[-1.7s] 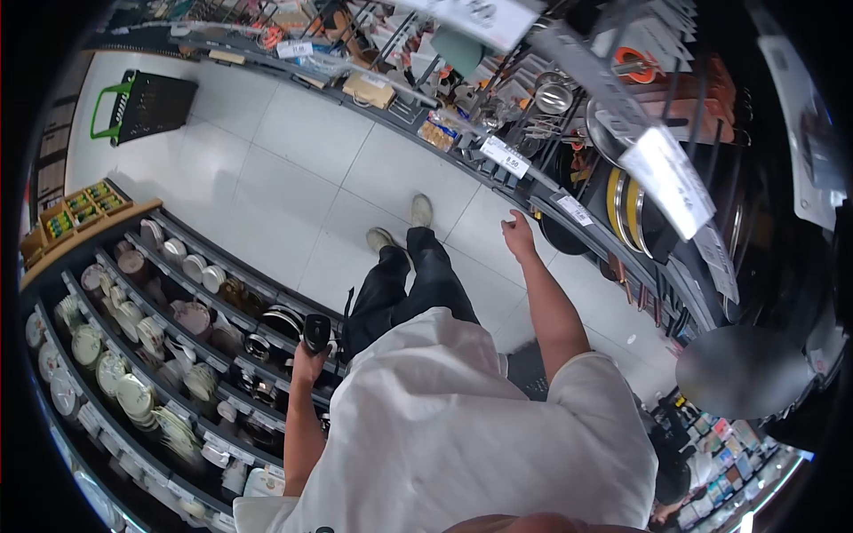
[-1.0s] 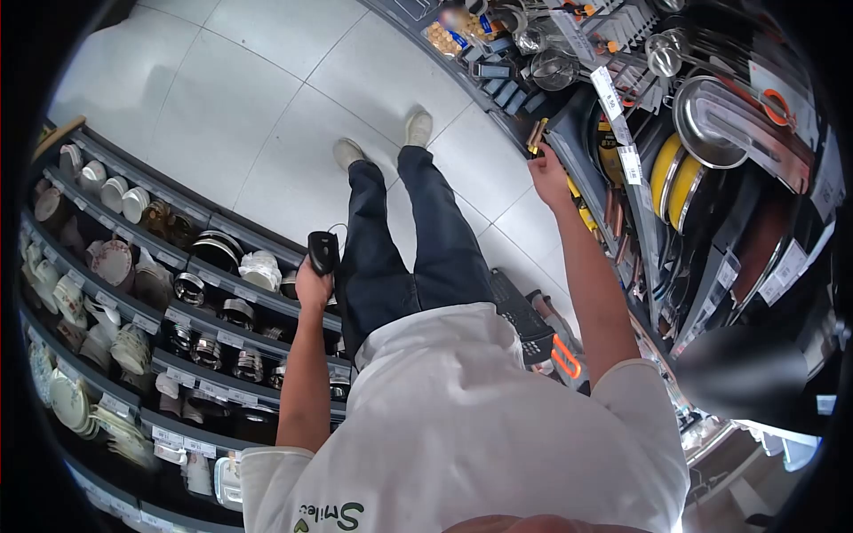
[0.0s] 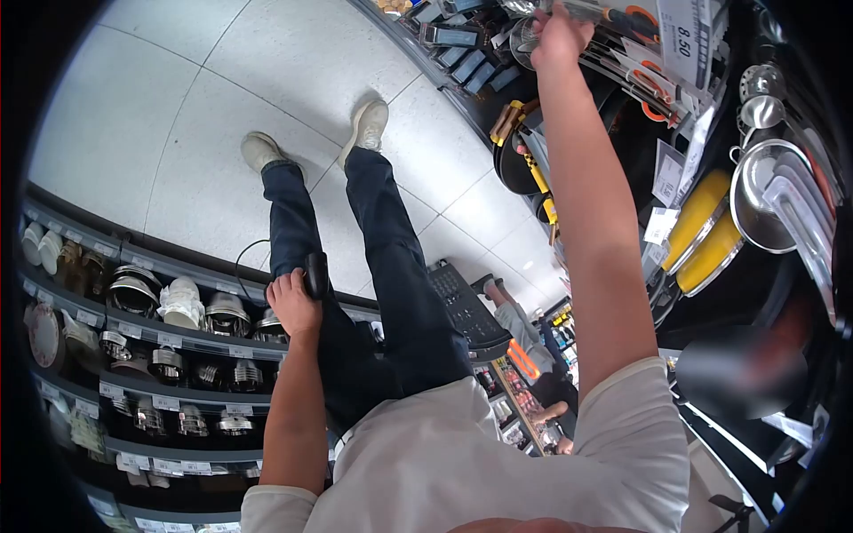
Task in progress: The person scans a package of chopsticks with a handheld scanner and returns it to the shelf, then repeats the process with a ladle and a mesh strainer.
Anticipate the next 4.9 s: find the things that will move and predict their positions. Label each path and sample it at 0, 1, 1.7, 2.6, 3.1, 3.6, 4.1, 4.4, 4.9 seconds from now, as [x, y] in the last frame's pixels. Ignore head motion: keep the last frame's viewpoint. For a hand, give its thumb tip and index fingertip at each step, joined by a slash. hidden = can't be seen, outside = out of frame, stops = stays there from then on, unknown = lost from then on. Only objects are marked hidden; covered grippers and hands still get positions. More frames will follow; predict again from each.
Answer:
black handheld barcode scanner: [316, 274] [316, 258] [314, 254] [312, 252] [315, 251] [314, 248] [234, 373] hidden hidden
steel mesh strainer with card label: hidden hidden [579, 55] [548, 66] [525, 112] [509, 208] [470, 398] outside hidden
left hand: [309, 287]/[301, 270] [304, 269]/[300, 254] [304, 269]/[299, 252] [303, 264]/[299, 248] [307, 262]/[300, 249] [306, 263]/[301, 248] [279, 382]/[282, 362] outside unknown
right hand: outside/[570, 5] outside/[552, 14] [577, 52]/[589, 54] [562, 67]/[554, 67] [544, 110]/[537, 115] [505, 207]/[498, 209] [503, 376]/[491, 370] outside unknown

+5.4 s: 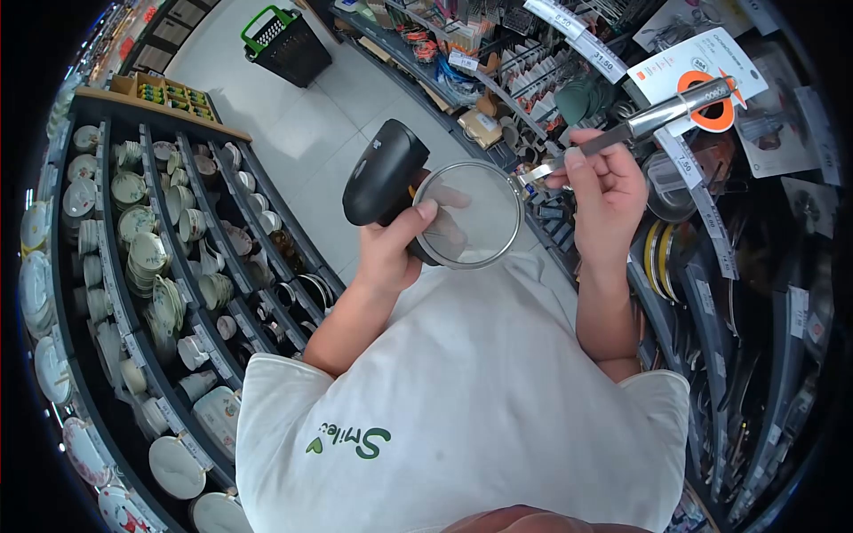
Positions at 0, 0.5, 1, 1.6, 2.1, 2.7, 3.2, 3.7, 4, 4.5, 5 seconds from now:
black handheld barcode scanner: [385, 175] [372, 176] [396, 203] [367, 226] [331, 246] [343, 246] [355, 259] [374, 259] [395, 266] [378, 261] [284, 272]
steel mesh strainer with card label: [544, 171] [550, 160] [534, 148] [524, 230] [511, 237] [515, 215] [522, 202] [534, 193] [535, 190] [545, 156] [516, 207]
left hand: [429, 211]/[429, 170] [402, 211]/[423, 170] [374, 240]/[473, 177] [450, 287]/[423, 241] [394, 295]/[382, 259] [407, 289]/[393, 260] [427, 299]/[410, 269] [451, 307]/[435, 273] [467, 319]/[452, 280] [437, 288]/[427, 244] [371, 298]/[353, 244]
right hand: [571, 155]/[569, 134] [588, 131]/[580, 104] [601, 127]/[590, 108] [550, 154]/[517, 130] [540, 154]/[506, 133] [569, 143]/[541, 128] [562, 140]/[544, 147] [570, 136]/[545, 158] [572, 130]/[547, 152] [600, 122]/[589, 129] [560, 135]/[564, 130]

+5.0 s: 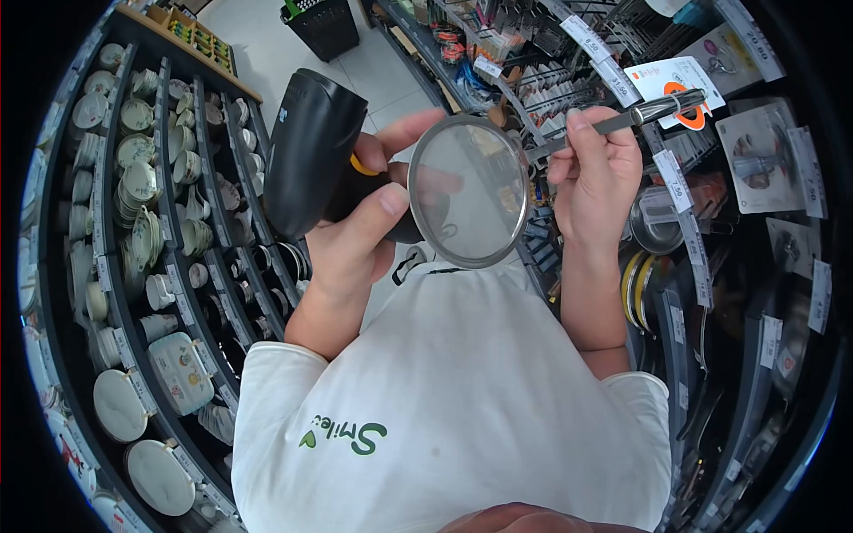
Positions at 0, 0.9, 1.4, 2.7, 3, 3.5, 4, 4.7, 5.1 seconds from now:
black handheld barcode scanner: [317, 156] [339, 139] [346, 148] [310, 131] [307, 139] [300, 149] [296, 166] [299, 163] [314, 190]
steel mesh strainer with card label: [534, 156] [504, 155] [496, 172] [474, 159] [473, 163] [472, 164] [473, 169] [482, 150] [495, 142]
left hand: [396, 195]/[387, 151] [425, 145]/[426, 113] [413, 140]/[412, 133] [386, 139]/[367, 116] [383, 148]/[361, 124] [378, 157]/[355, 133] [377, 170]/[350, 150] [376, 168]/[349, 149] [390, 191]/[364, 171]
right hand: [576, 118]/[579, 115] [495, 136]/[497, 142] [487, 170]/[469, 166] [492, 174]/[489, 186] [495, 173]/[488, 185] [500, 168]/[486, 182] [510, 161]/[498, 180] [532, 159]/[506, 164] [554, 144]/[535, 152]

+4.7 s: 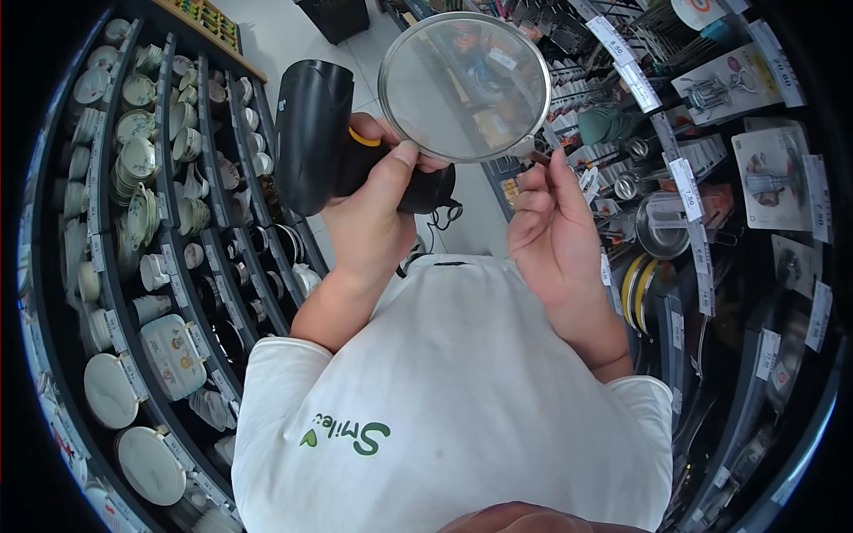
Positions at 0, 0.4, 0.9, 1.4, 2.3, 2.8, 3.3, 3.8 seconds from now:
black handheld barcode scanner: [321, 140] [335, 171] [370, 158] [363, 187] [393, 224] [399, 221] [405, 205] [409, 194]
steel mesh strainer with card label: [518, 143] [532, 136] [552, 153] [572, 175] [570, 198] [575, 195] [575, 192] [575, 186]
left hand: [406, 151]/[378, 129] [418, 178]/[392, 154] [437, 178]/[412, 155] [436, 210]/[411, 181] [460, 253]/[440, 236] [462, 251]/[454, 244] [462, 239]/[448, 228] [465, 229]/[451, 211]
right hand: [563, 157]/[538, 160] [587, 144]/[568, 150] [620, 149]/[608, 157] [629, 142]/[619, 158] [601, 143]/[593, 155] [601, 144]/[589, 156] [597, 143]/[587, 150] [602, 138]/[593, 152]

